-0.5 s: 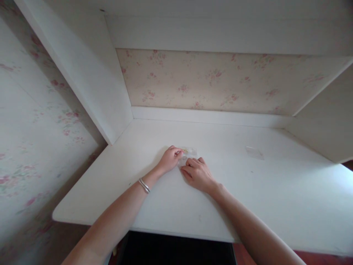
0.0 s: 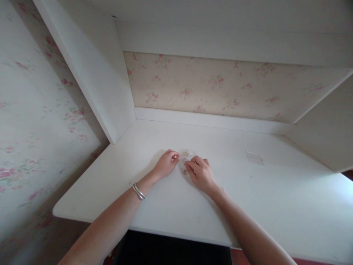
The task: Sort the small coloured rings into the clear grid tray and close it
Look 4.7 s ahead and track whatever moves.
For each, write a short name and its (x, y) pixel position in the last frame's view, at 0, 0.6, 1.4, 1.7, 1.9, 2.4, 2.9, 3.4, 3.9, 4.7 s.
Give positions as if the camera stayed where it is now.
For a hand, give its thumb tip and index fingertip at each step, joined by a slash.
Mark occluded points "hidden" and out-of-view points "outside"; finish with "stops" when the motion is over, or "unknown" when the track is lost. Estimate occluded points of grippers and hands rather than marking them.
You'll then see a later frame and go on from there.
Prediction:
small pink ring: (186, 172) (187, 171) (186, 160) (186, 160) (186, 160) (187, 160) (187, 160) hidden hidden hidden
left hand: (179, 157)/(180, 158) (186, 174)/(187, 174) (185, 162)/(184, 164) (187, 155)/(186, 156) (185, 154)/(185, 156) (187, 171)/(188, 172) (186, 173)/(186, 176) (186, 161)/(186, 163) (186, 156)/(188, 157) (183, 163)/(185, 163)
right hand: (188, 166)/(185, 166) (192, 157)/(190, 156) (189, 173)/(187, 173) (189, 173)/(187, 175) (190, 172)/(187, 174) (194, 160)/(191, 160) (192, 155)/(189, 156) (196, 168)/(194, 168) (196, 172)/(194, 174) (201, 157)/(198, 157)

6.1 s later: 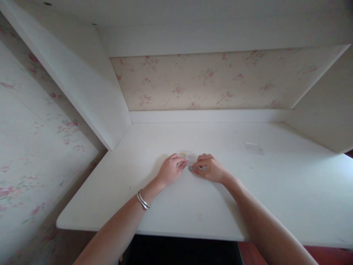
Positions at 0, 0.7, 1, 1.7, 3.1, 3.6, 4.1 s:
small purple ring: (191, 169) (192, 169) (192, 169) (191, 155) stops
left hand: (187, 163)/(188, 162) (190, 151)/(191, 153) (185, 156)/(187, 157) (191, 171)/(191, 174) (190, 151)/(191, 153) (193, 172)/(194, 173) (191, 168)/(192, 171)
right hand: (194, 170)/(192, 169) (194, 169)/(193, 173) (194, 165)/(192, 167) (199, 151)/(196, 152) (196, 169)/(194, 172) (196, 151)/(193, 153) (204, 160)/(202, 163)

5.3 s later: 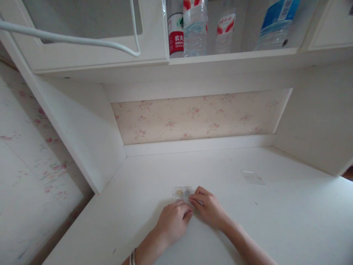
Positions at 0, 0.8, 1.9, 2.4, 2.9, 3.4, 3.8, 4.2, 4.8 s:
clear plastic lid: (253, 178) (253, 178) (253, 178) (253, 178) (253, 178) (245, 174) (239, 171) (231, 167) (193, 193)
left hand: (190, 212)/(193, 213) (197, 214)/(198, 217) (185, 199)/(187, 200) (181, 193)/(183, 194) (173, 197)/(174, 199) (176, 198)/(175, 204) (176, 198)/(176, 202) (174, 195)/(175, 200) (185, 214)/(176, 184)
right hand: (192, 197)/(190, 203) (199, 199)/(197, 205) (200, 210)/(196, 212) (201, 208)/(200, 213) (193, 197)/(190, 199) (241, 178)/(246, 177) (245, 180)/(247, 182) (232, 165)/(233, 161) (206, 191)/(204, 190)

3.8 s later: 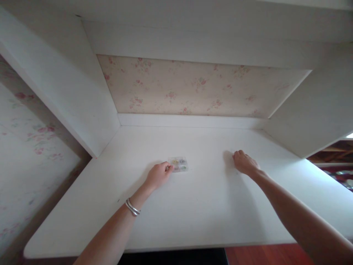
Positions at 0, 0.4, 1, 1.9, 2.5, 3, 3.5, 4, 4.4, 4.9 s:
clear plastic lid: (232, 148) (227, 144) (188, 163) (184, 164) (179, 163) (180, 164) (177, 163) (176, 163) stops
left hand: (173, 166)/(172, 169) (172, 164)/(171, 167) (179, 179)/(173, 155) (178, 177)/(174, 156) (175, 174)/(173, 157) (180, 173)/(176, 157) (179, 172)/(176, 157) (179, 168)/(174, 155) stops
right hand: (233, 155)/(234, 157) (229, 142)/(230, 139) (200, 163)/(198, 161) (194, 160)/(190, 161) (188, 158)/(184, 158) (188, 156)/(184, 157) (187, 156)/(183, 158) (185, 154)/(183, 159) (181, 156)/(182, 160) (179, 160)/(182, 156)

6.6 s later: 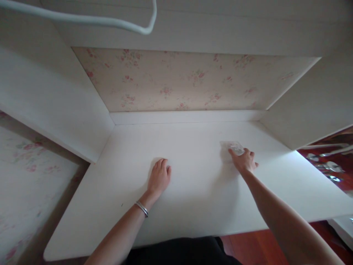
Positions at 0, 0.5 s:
right hand: (230, 150)/(244, 149) (226, 156)/(236, 152)

